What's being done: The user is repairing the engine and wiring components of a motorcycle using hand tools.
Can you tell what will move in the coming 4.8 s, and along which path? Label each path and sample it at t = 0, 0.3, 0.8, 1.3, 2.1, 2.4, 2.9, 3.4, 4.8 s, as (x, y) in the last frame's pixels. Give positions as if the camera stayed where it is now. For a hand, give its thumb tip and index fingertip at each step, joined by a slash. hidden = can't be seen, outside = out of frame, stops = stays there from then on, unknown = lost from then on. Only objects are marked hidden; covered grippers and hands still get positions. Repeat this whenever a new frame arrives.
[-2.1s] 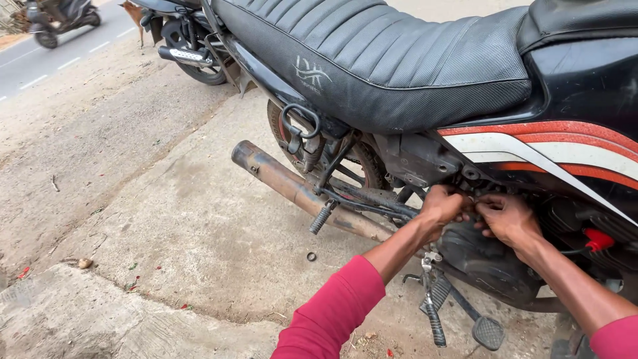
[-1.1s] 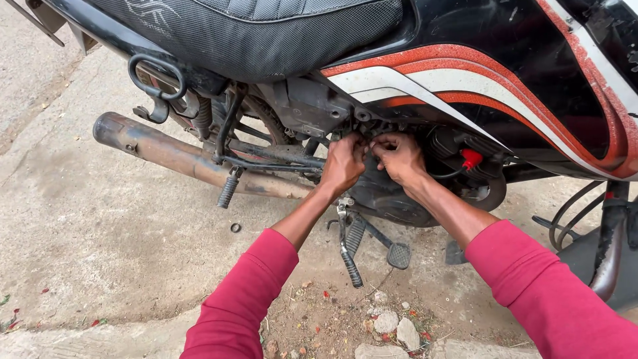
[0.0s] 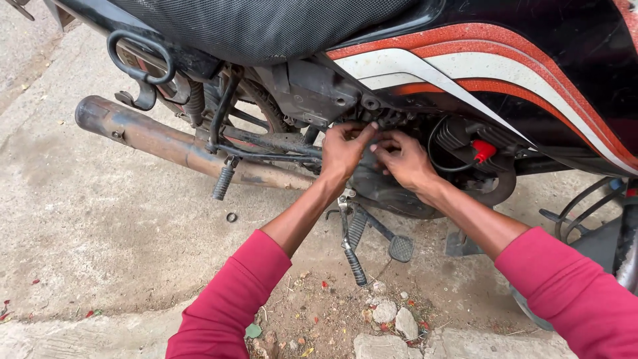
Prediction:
left hand: (376, 124)/(371, 132) (380, 123)/(373, 126) (375, 130)/(376, 134) (371, 133)/(374, 136) (367, 139)/(365, 142) (360, 139)/(355, 132) (380, 125)/(363, 120) (370, 132)/(353, 129) (371, 129)/(371, 130)
right hand: (374, 148)/(375, 143) (383, 141)/(382, 148) (376, 144)/(372, 152) (372, 144)/(370, 155) (378, 155)/(373, 146) (367, 147)/(366, 142) (385, 144)/(379, 135) (390, 141)/(386, 134) (375, 139)/(371, 150)

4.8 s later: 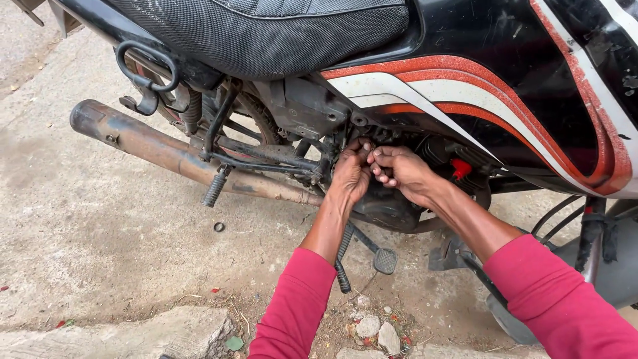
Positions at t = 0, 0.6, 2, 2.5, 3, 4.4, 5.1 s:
yellow-handled screwdriver: hidden hidden outside outside (470, 254) (397, 182) (443, 268)
left hand: (370, 145)/(371, 146) (372, 144)/(376, 145) (387, 155)/(389, 157) (359, 140)/(366, 140) (392, 166)/(397, 162) (377, 161)/(381, 162) (356, 166)/(360, 167)
right hand: (375, 155)/(371, 165) (380, 158)/(379, 170) outside outside (526, 314)/(506, 271) (429, 216)/(413, 184) (476, 309)/(469, 304)

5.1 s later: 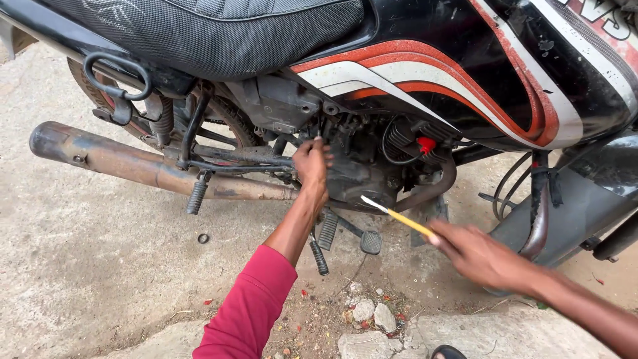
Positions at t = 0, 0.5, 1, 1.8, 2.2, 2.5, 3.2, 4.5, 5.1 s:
left hand: (315, 142)/(320, 143) (331, 139)/(335, 144) (337, 141)/(340, 141) (320, 151)/(325, 141) (322, 149)/(327, 145) (320, 161)/(325, 154) (344, 157)/(338, 153) (335, 148)/(338, 148) (340, 162)/(337, 153)

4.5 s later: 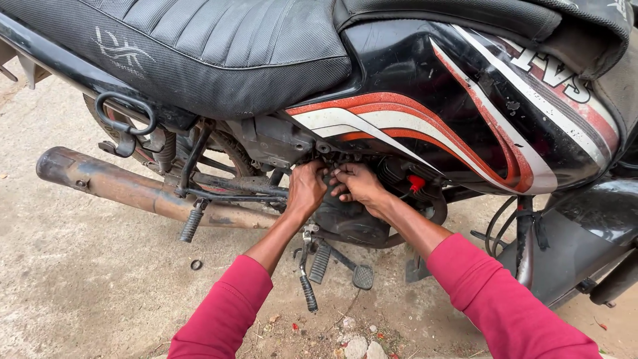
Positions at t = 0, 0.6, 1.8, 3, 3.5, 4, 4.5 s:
left hand: (322, 170)/(325, 170) (327, 183)/(324, 175) (327, 173)/(326, 173) (333, 172)/(332, 171) (329, 169)/(334, 167) (328, 163)/(331, 160) (323, 164)/(328, 160)

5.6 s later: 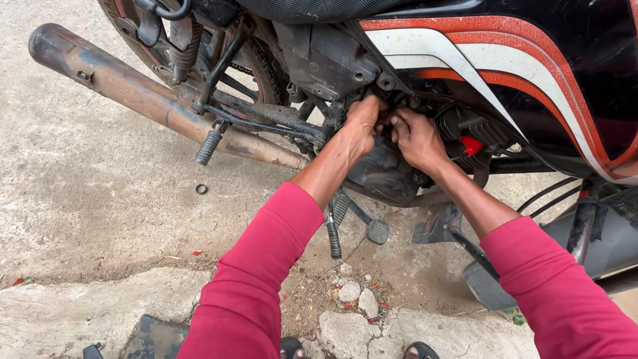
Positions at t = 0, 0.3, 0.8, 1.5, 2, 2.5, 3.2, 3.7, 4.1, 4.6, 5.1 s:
left hand: (382, 103)/(385, 107) (381, 103)/(386, 105) (382, 103)/(388, 107) (385, 108)/(390, 107) (391, 109)/(395, 112) (397, 94)/(399, 105) (400, 108)/(399, 108) (393, 102)/(390, 98) (364, 103)/(366, 105) (370, 107)/(370, 115) (362, 106)/(361, 114)
right hand: (394, 119)/(391, 126) (390, 114)/(385, 126) (397, 117)/(391, 126) (401, 122)/(396, 132) (410, 114)/(403, 127) (410, 107)/(402, 122) (416, 116)/(411, 122) (406, 117)/(406, 122) (368, 116)/(365, 123) (369, 126)/(363, 132) (371, 123)/(367, 135)

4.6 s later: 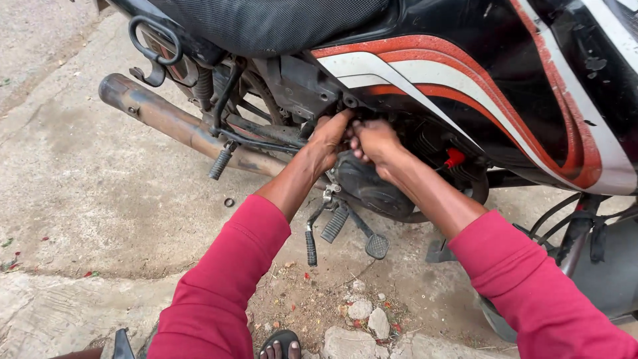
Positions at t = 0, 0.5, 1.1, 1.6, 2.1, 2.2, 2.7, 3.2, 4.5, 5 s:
left hand: (354, 110)/(358, 119) (353, 111)/(353, 119) (355, 112)/(359, 116) (355, 112)/(358, 118) (358, 123)/(361, 126) (357, 125)/(360, 125) (363, 130)/(364, 126) (356, 123)/(356, 128) (368, 119)/(370, 124) (370, 125)/(369, 130)
right hand: (360, 129)/(355, 135) (357, 125)/(355, 137) (367, 133)/(369, 144) (360, 129)/(356, 144) (357, 134)/(356, 144) (364, 138)/(364, 143) (425, 199)/(400, 187) (397, 197)/(401, 191) (375, 118)/(371, 116) (386, 133)/(378, 135)

